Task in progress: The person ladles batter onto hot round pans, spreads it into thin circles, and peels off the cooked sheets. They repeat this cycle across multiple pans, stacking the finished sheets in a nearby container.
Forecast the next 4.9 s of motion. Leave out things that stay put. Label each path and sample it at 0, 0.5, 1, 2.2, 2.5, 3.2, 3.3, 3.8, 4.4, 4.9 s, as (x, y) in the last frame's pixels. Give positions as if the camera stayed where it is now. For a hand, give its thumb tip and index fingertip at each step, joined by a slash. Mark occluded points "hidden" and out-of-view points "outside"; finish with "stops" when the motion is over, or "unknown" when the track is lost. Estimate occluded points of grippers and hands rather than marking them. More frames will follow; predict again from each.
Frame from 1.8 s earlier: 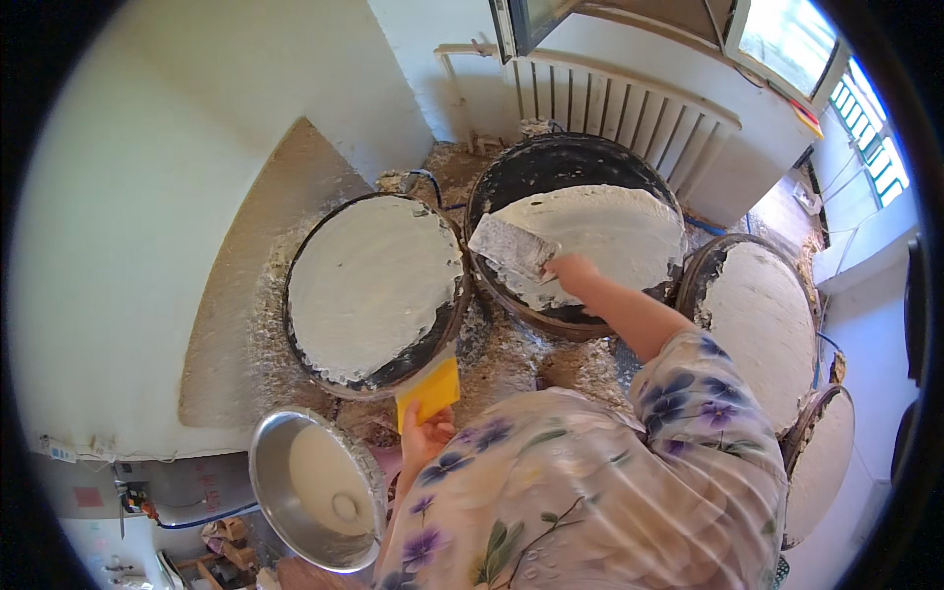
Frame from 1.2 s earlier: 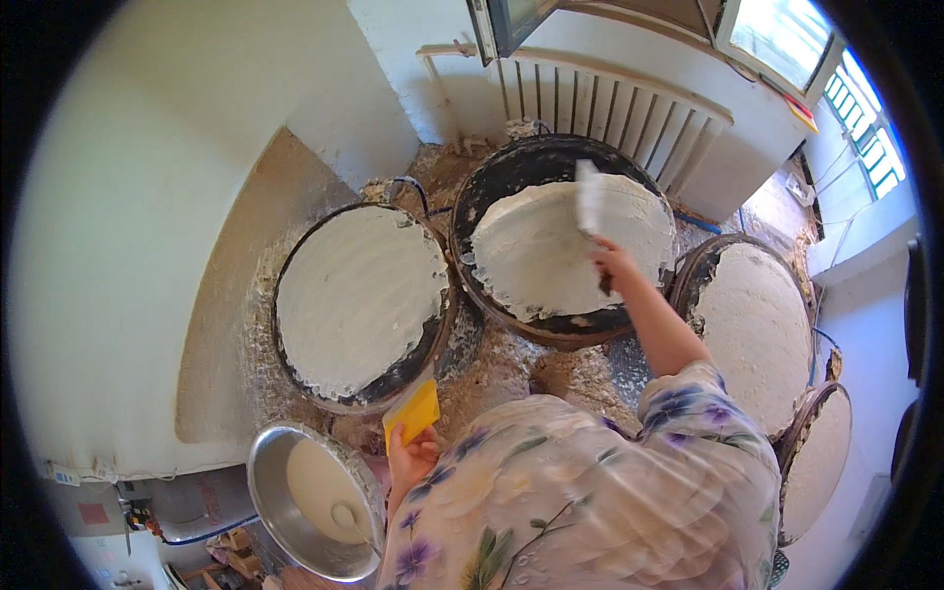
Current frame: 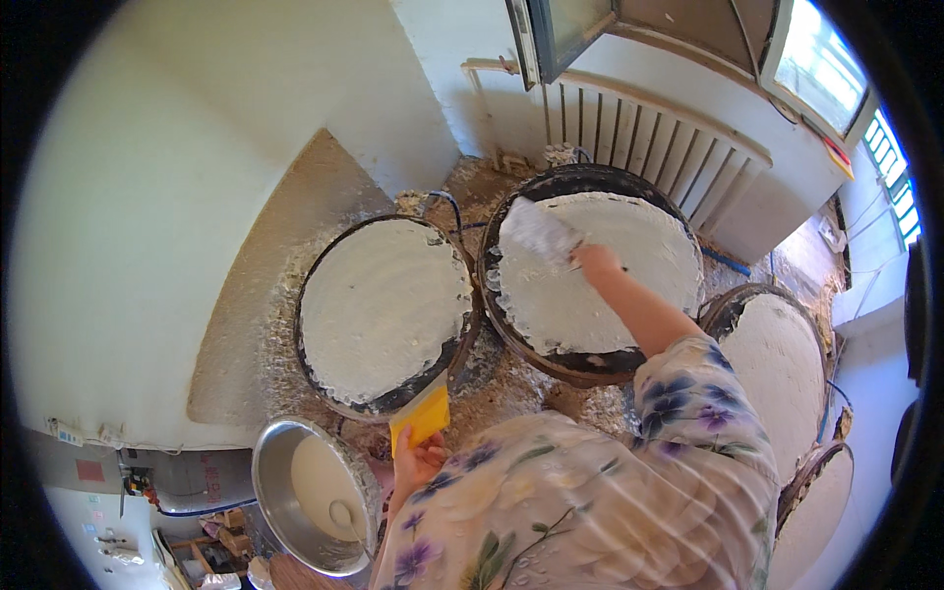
metal batter spreader: (541, 233) (598, 203) (611, 194) (520, 181) (321, 361) (360, 530) (357, 528) (367, 535) (380, 544) (380, 544)
yellow scraper: (420, 414) (423, 414) (419, 407) (417, 443) (409, 470) (381, 570) (386, 563) (452, 531) (703, 491) (672, 416)
left hand: (405, 424)/(423, 420) (408, 423)/(427, 421) (403, 417)/(421, 413) (401, 452)/(423, 449) (397, 484)/(408, 473) (370, 579)/(383, 568) (374, 571)/(386, 562) (452, 536)/(463, 526) (556, 551)/(563, 544) (558, 555)/(562, 546)
right hand: (579, 261)/(579, 260) (599, 251)/(600, 237) (624, 227)/(625, 229) (552, 212)/(555, 212) (399, 358)/(377, 351) (368, 508)/(372, 512) (386, 505)/(391, 511) (477, 557)/(477, 533) (700, 503)/(707, 488) (672, 428)/(673, 420)

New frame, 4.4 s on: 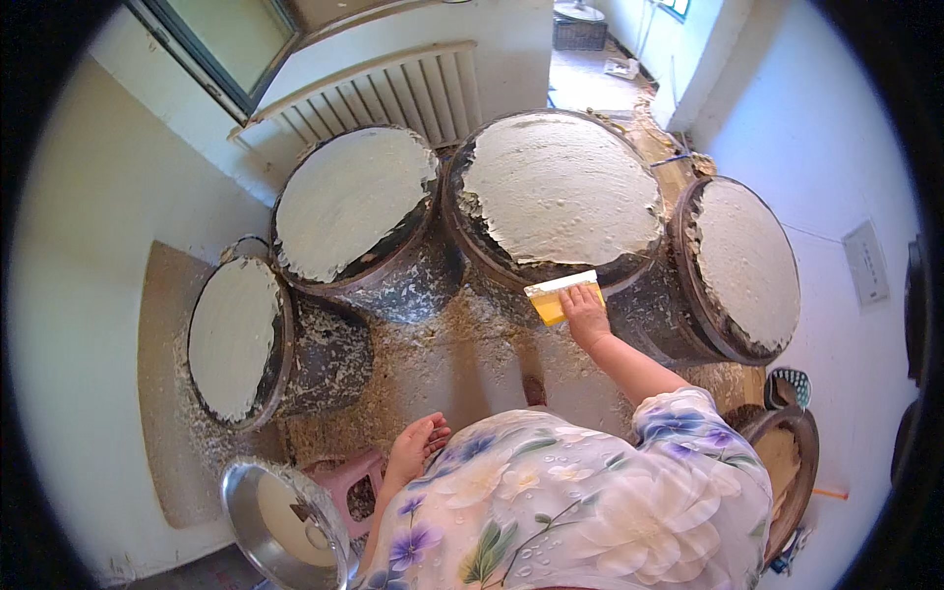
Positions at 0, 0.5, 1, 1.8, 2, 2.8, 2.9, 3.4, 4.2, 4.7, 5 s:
yellow scraper: (562, 298) (470, 259) (566, 299) (655, 296) (667, 275) (645, 246) (643, 217) (678, 244) (662, 187) (518, 109) (438, 217)
left hand: (428, 423)/(438, 417) (437, 428)/(444, 422) (405, 400)/(416, 397) (437, 344)/(447, 349) (452, 322)/(462, 327) (483, 289)/(490, 298) (485, 293)/(492, 302) (478, 300)/(486, 306) (462, 307)/(471, 314) (456, 356)/(467, 360) (454, 354)/(464, 359)
right hand: (571, 310)/(562, 292) (479, 267)/(475, 260) (570, 309)/(570, 299) (656, 296)/(664, 302) (669, 281)/(678, 279) (651, 254)/(648, 242) (653, 227)/(650, 220) (678, 241)/(685, 238) (658, 197)/(667, 203) (531, 112)/(537, 107) (444, 201)/(445, 198)

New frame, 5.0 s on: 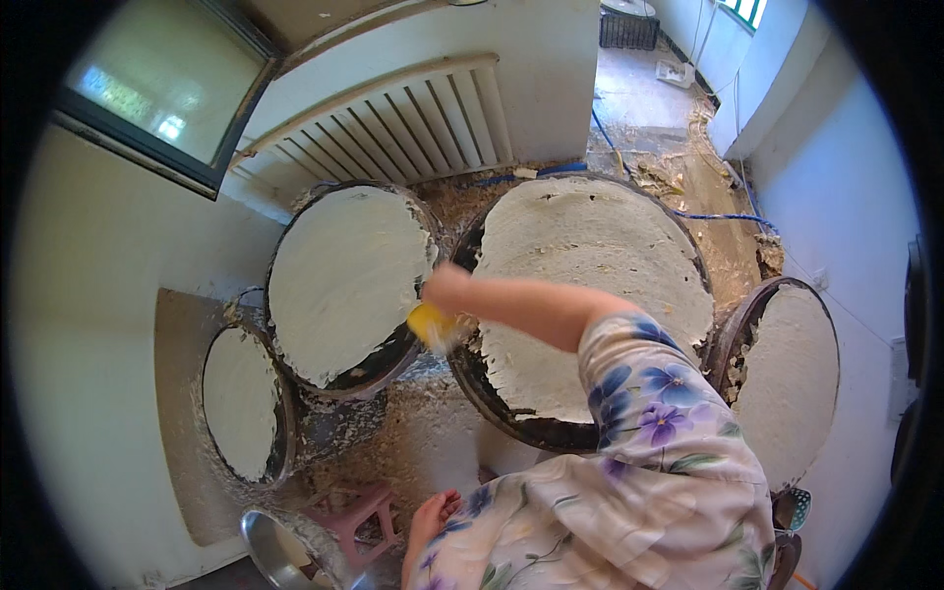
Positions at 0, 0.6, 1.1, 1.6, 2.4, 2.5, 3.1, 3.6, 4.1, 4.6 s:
yellow scraper: (437, 326) (562, 446) (627, 449) (627, 428) (618, 428) (626, 412) (553, 205) (505, 427) (598, 528) outside
thin round cooked sheet: (583, 265) (583, 265) (583, 265) (621, 347) (643, 236) (605, 171) (317, 331) (319, 573) outside outside
left hand: (440, 495)/(451, 492) (422, 493)/(436, 490) (468, 468)/(474, 456) (575, 399)/(572, 386) (492, 245)/(478, 252) (423, 198)/(404, 204) (176, 361)/(166, 369) (204, 511)/(199, 512) outside outside
right hand: (444, 306)/(446, 299) (573, 464)/(568, 447) (635, 469)/(637, 452) (640, 446)/(639, 427) (629, 447)/(630, 427) (633, 429)/(637, 409) (547, 207)/(549, 208) (519, 435)/(520, 431) (606, 543)/(608, 537) outside/(648, 586)

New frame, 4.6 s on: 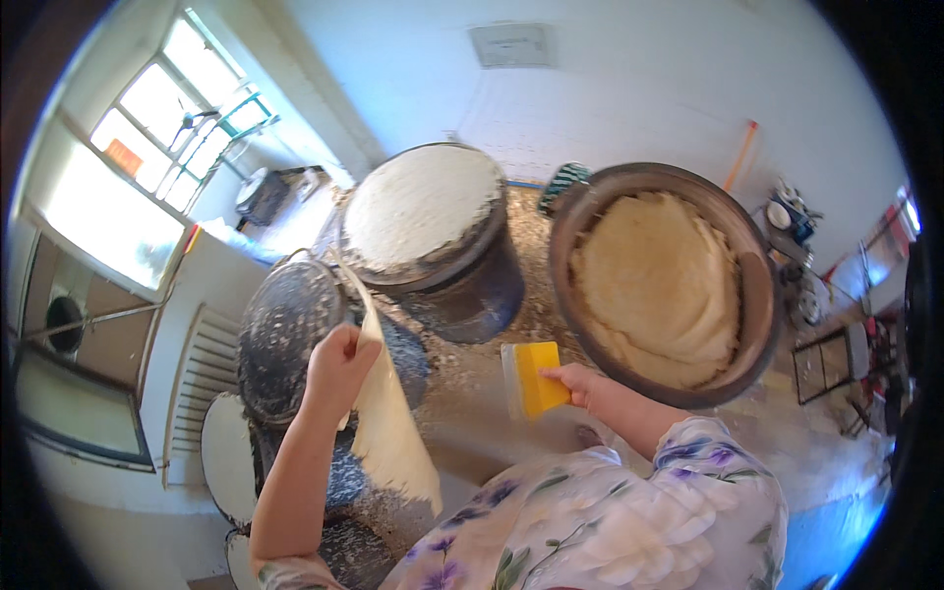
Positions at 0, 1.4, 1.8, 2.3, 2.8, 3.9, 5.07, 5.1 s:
yellow scraper: (534, 378) (685, 294) (464, 478) outside outside outside outside outside
thin round cooked sheet: (388, 416) (567, 262) stops
left hand: (375, 343)/(365, 350) (528, 474)/(528, 474) (491, 529)/(493, 518) outside outside outside outside outside
right hand: (539, 368)/(532, 372) (690, 298)/(687, 295) (494, 476)/(477, 476) outside outside outside outside outside

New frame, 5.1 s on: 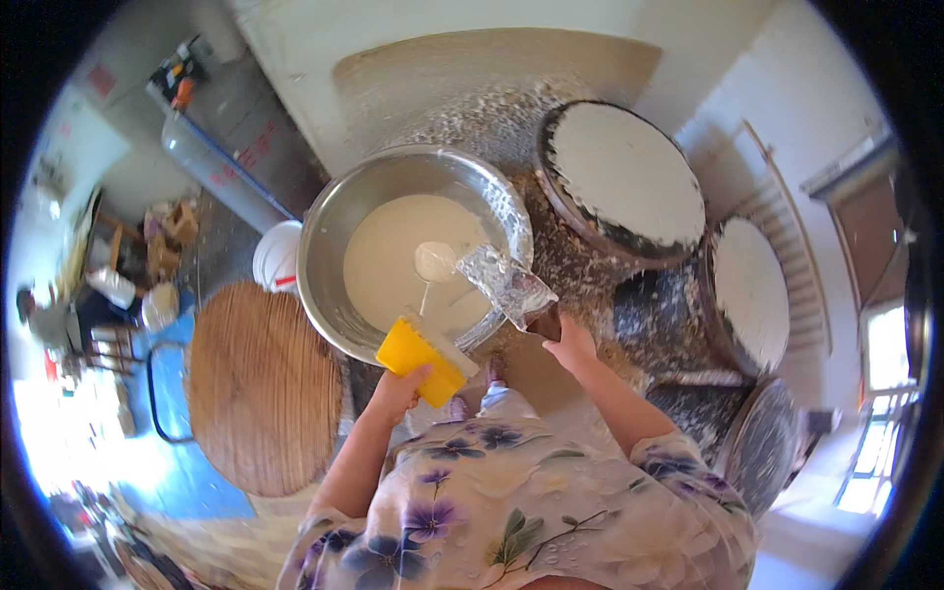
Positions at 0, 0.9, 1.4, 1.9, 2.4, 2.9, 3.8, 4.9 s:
metal batter spreader: (507, 286) (722, 414) (748, 514) (726, 506) (726, 483) (730, 500) (740, 459) (743, 520)
yellow scraper: (426, 358) (661, 449) (719, 503) (748, 493) (654, 353) (423, 341) (431, 342) (718, 410)
metal ladle: (434, 263) (709, 368) (765, 479) (802, 460) (660, 226) hidden hidden hidden
left hand: (425, 365)/(427, 364) (654, 473)/(651, 440) (711, 505)/(710, 493) (746, 498)/(746, 487) (655, 362)/(643, 356) (455, 330)/(447, 331) (458, 337)/(453, 340) (719, 410)/(715, 414)
right hand: (548, 345)/(564, 314) (678, 456)/(682, 457) (714, 520)/(712, 521) (691, 535)/(702, 526) (687, 508)/(700, 499) (697, 503)/(705, 502) (705, 492)/(716, 479) (715, 526)/(721, 523)

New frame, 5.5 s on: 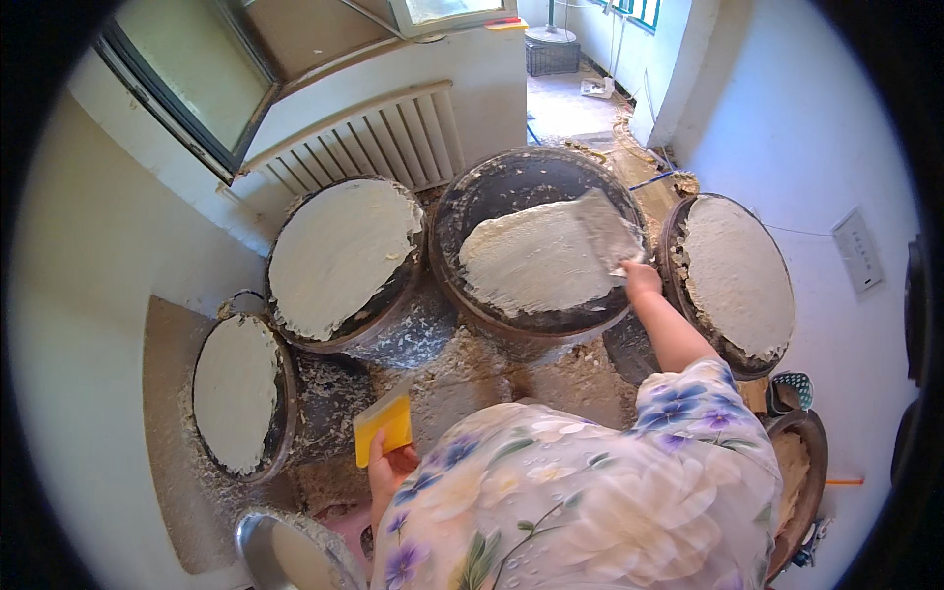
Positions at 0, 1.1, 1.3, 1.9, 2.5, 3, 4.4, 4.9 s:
metal batter spreader: (608, 230) (556, 213) (482, 247) (587, 195) (562, 184) (491, 201) (632, 189) (398, 227)
yellow scraper: (383, 429) (393, 424) (400, 408) (399, 410) (399, 399) (404, 389) (405, 381) (402, 456)
left hand: (379, 429)/(391, 423) (388, 423)/(400, 418) (395, 409)/(407, 403) (395, 411)/(407, 408) (396, 400)/(408, 396) (399, 388)/(414, 385) (405, 378)/(417, 378) (399, 453)/(415, 448)
right hand: (628, 272)/(622, 269) (565, 265)/(565, 248) (537, 268)/(516, 261) (581, 238)/(583, 222) (591, 212)/(584, 211) (524, 241)/(512, 227) (644, 215)/(643, 217) (438, 236)/(432, 235)

